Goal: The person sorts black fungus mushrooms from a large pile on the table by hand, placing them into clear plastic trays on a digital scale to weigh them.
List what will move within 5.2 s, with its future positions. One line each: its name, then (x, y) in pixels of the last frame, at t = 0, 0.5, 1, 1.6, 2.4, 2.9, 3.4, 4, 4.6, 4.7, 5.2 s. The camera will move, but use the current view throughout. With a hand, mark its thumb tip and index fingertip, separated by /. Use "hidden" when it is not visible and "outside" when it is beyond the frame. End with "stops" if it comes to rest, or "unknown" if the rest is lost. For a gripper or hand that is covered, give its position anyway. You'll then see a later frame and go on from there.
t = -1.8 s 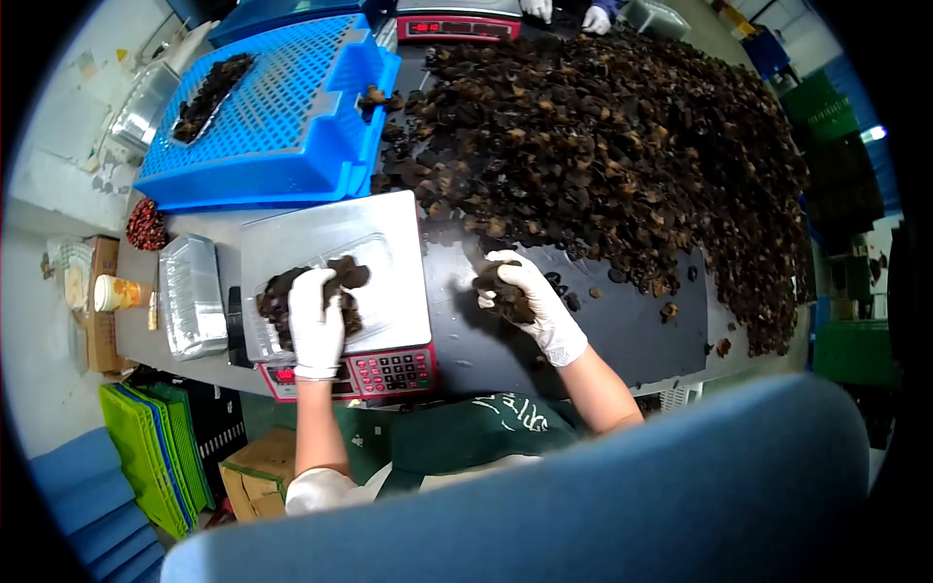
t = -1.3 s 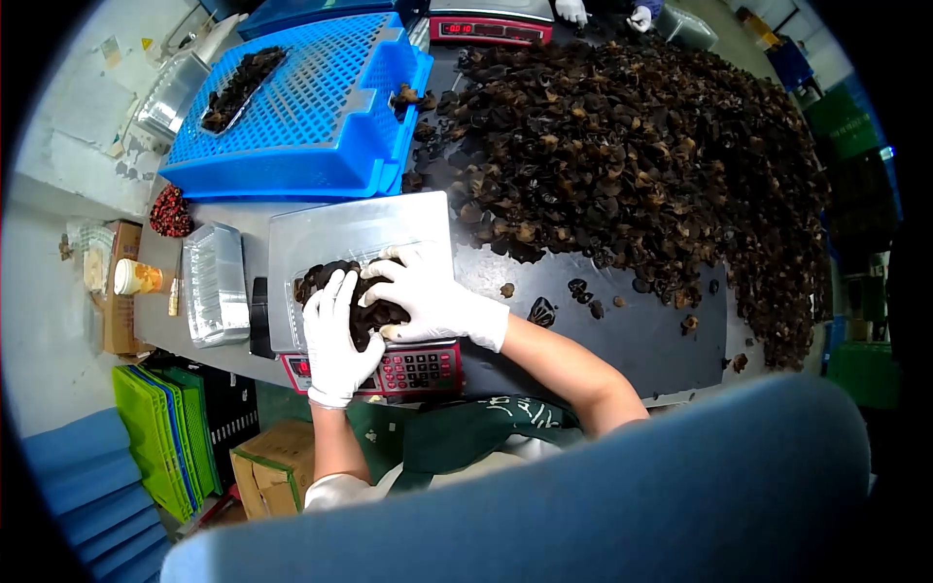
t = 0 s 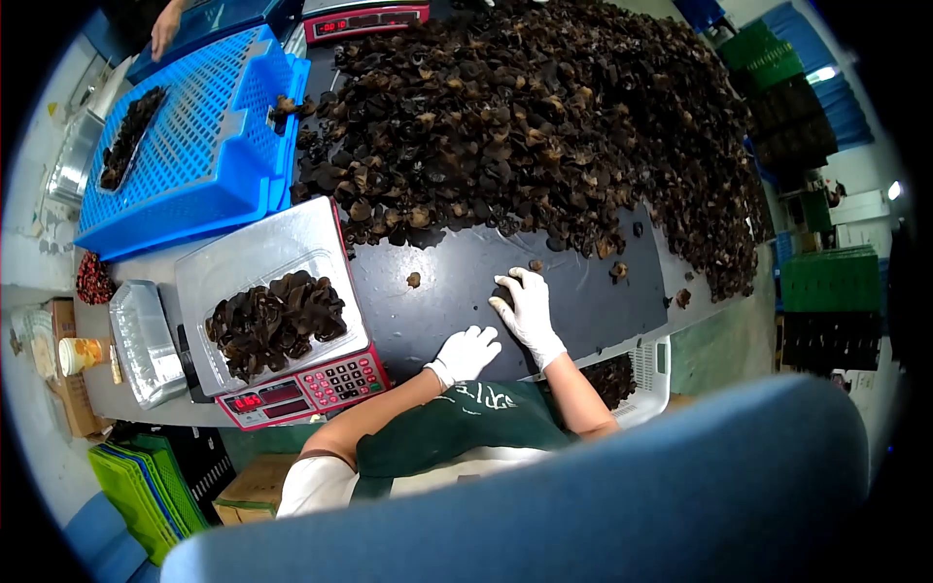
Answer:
clear plastic tray: (274, 321) (274, 321) (274, 321) (274, 321) (274, 321) (274, 321) (274, 321) (274, 321) (271, 317) (270, 308) (211, 181)
left hand: (484, 360)/(498, 340) (438, 370)/(443, 355) (219, 338)/(215, 322) (279, 356)/(226, 312) (233, 357)/(197, 328) (266, 335)/(256, 328) (204, 375)/(194, 364) (397, 361)/(395, 346) (215, 366)/(211, 356) (210, 358)/(208, 349) (150, 242)/(154, 236)
right hand: (495, 298)/(502, 281) (538, 262)/(537, 256) (388, 271)/(384, 262) (255, 329)/(247, 298) (533, 293)/(531, 289) (404, 308)/(400, 296) (278, 354)/(242, 298) (414, 338)/(401, 319) (355, 313)/(344, 283) (352, 297)/(338, 268) (264, 146)/(265, 132)

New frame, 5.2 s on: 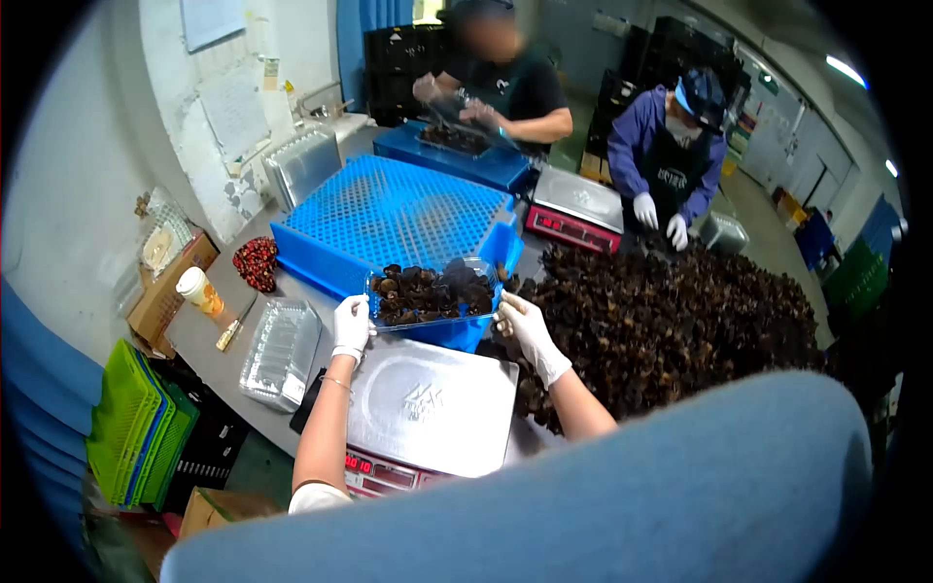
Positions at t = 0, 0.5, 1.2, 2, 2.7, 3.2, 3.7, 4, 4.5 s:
clear plastic tray: (432, 294) (401, 202) stops
clear plastic tray: hidden hidden (288, 346) (452, 416) (443, 410) (434, 400) (434, 401) (444, 404) (444, 404)
left hand: (365, 299)/(369, 297) (326, 297)/(318, 281) (281, 357)/(279, 362) (428, 448)/(428, 442) (417, 449)/(417, 443) (416, 445)/(415, 435) (413, 444)/(413, 431) (418, 450)/(418, 427) (562, 500)/(577, 468)
right hand: (499, 304)/(498, 292) (551, 375)/(541, 375) (634, 463)/(628, 456) (537, 456)/(539, 448) (530, 369)/(530, 361) (486, 358)/(487, 348) (541, 428)/(541, 407) (585, 451)/(592, 434) (588, 509)/(597, 493)

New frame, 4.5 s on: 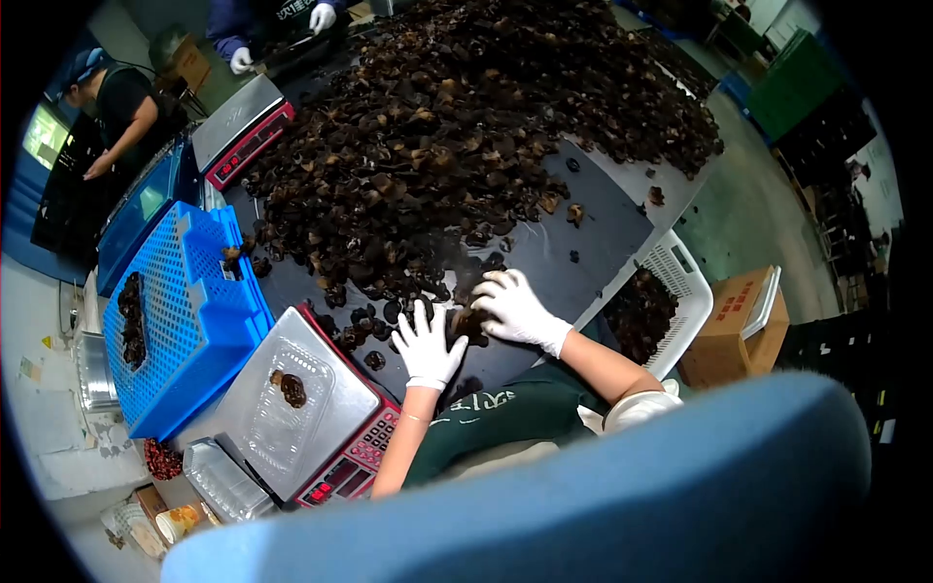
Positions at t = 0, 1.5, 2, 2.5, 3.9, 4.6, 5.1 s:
handful of black fungus: hidden hidden (474, 313) (452, 343) (269, 431) (267, 425) (287, 400)
left hand: (461, 340)/(438, 306) (444, 401)/(434, 369) (439, 362)/(422, 335) (469, 380)/(453, 352) (283, 450)/(248, 418) (269, 478)/(220, 451) (310, 428)/(262, 397)
right hand: (487, 325)/(477, 306) (473, 343)/(467, 335) (565, 291)/(566, 277) (471, 353)/(453, 330) (290, 431)/(239, 413) (306, 393)/(269, 367) (315, 379)/(277, 364)

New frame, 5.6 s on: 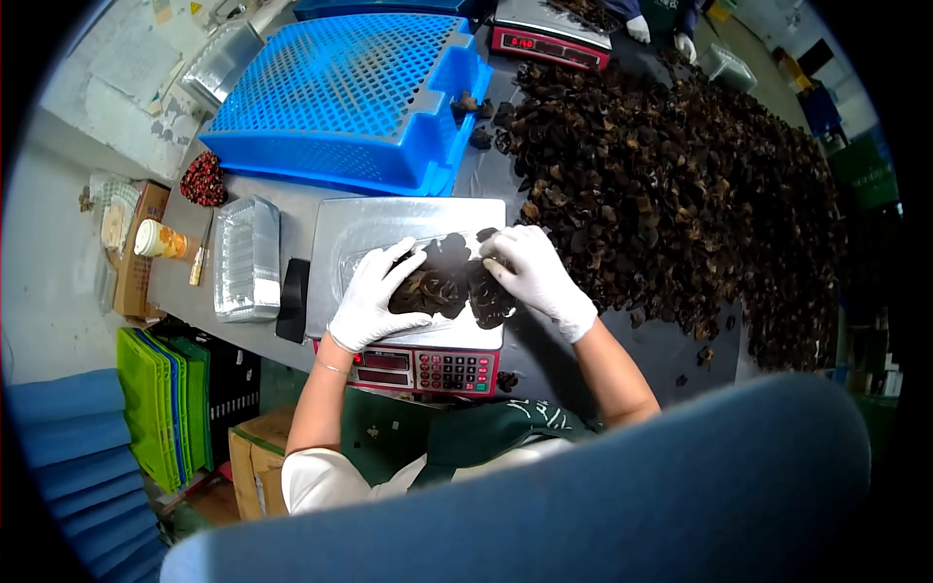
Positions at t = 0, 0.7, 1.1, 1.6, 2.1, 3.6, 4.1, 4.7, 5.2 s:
handful of black fungus: (445, 283) (450, 283) (428, 282) (418, 286) (439, 283) (425, 284) (417, 286) (423, 285) (428, 281)
left hand: (428, 321)/(423, 255) (428, 321)/(427, 261) (380, 304)/(348, 249) (360, 301)/(344, 271) (382, 303)/(367, 271) (347, 304)/(333, 283) (344, 307)/(336, 286) (370, 318)/(350, 307) (395, 343)/(386, 328)
right hand: (487, 266)/(489, 257) (485, 275)/(480, 258) (544, 252)/(543, 234) (473, 261)/(485, 248) (519, 262)/(522, 248) (515, 291)/(513, 260) (496, 261)/(481, 246) (515, 276)/(506, 251) (500, 328)/(490, 297)

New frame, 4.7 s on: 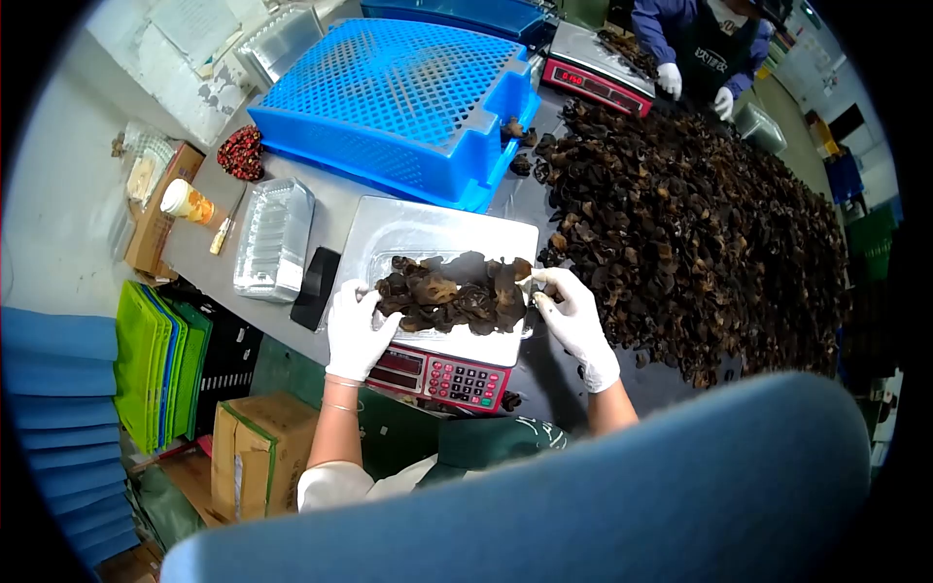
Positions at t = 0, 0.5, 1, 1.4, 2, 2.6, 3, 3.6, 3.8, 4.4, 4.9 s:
clear plastic tray: (449, 293) (452, 292) (452, 292) (452, 292) (452, 292) (452, 292) (452, 292) (451, 238) (444, 171) (365, 61) (365, 61)
handful of black fungus: (450, 294) (453, 292) (453, 292) (453, 292) (453, 292) (453, 292) (453, 292) (451, 235) (445, 166) (365, 61) (365, 61)
left hand: (393, 317)/(376, 303) (417, 344)/(412, 328) (489, 361)/(489, 341) (544, 408)/(551, 399) (546, 409)/(557, 388) (386, 331)/(357, 276) (314, 315)/(302, 279) (371, 263)/(371, 246) (362, 198)/(362, 183) (328, 137)/(313, 125) (284, 241)/(281, 249)
right hand: (540, 299)/(536, 275) (520, 346)/(515, 315) (652, 414)/(658, 407) (605, 378)/(611, 357) (582, 331)/(581, 307) (409, 323)/(390, 286) (559, 292)/(555, 268) (531, 261)/(534, 232) (520, 184)/(524, 160) (539, 206)/(531, 191) (679, 317)/(674, 305)

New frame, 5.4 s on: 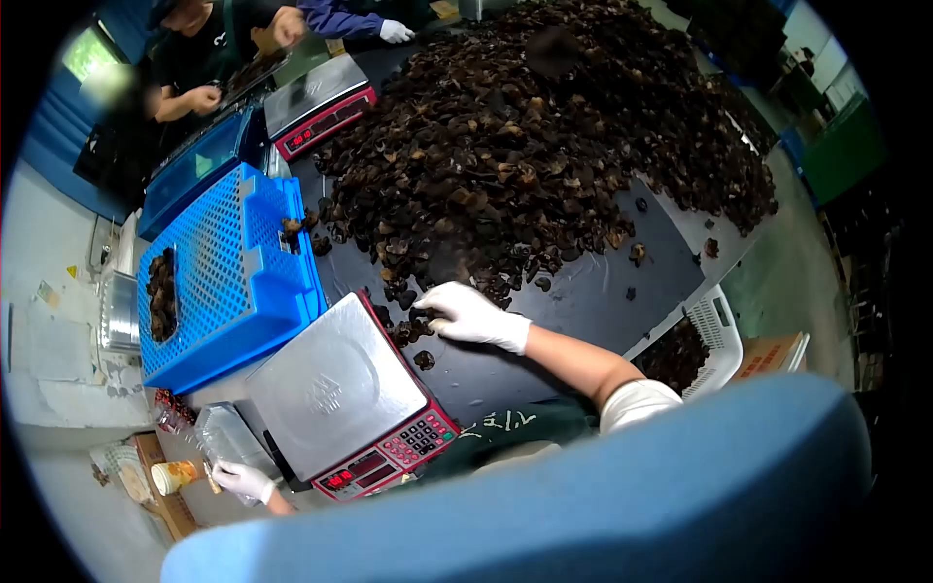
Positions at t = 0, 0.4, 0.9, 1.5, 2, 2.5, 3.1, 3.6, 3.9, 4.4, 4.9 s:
clear plastic tray: (230, 442) (321, 396) stops
small clump of black fungus: hidden hidden hidden hidden hidden hidden hidden hidden hidden (485, 346) (338, 406)
left hand: (220, 462)/(221, 462) (331, 446)/(326, 444) (428, 369)/(414, 345) (495, 342)/(492, 325) (476, 298)/(460, 279) (489, 347)/(485, 339) (465, 321)/(452, 305) (490, 360)/(475, 336) (505, 391)/(457, 352) (492, 364)/(478, 340) (351, 406)/(332, 387)
right hand: (433, 326)/(419, 305) (394, 328)/(384, 309) (513, 333)/(510, 315) (506, 287)/(501, 261) (670, 273)/(658, 269) (519, 331)/(510, 308) (671, 292)/(641, 300) (510, 363)/(495, 334) (579, 369)/(585, 318) (497, 347)/(473, 302) (527, 274)/(527, 267)

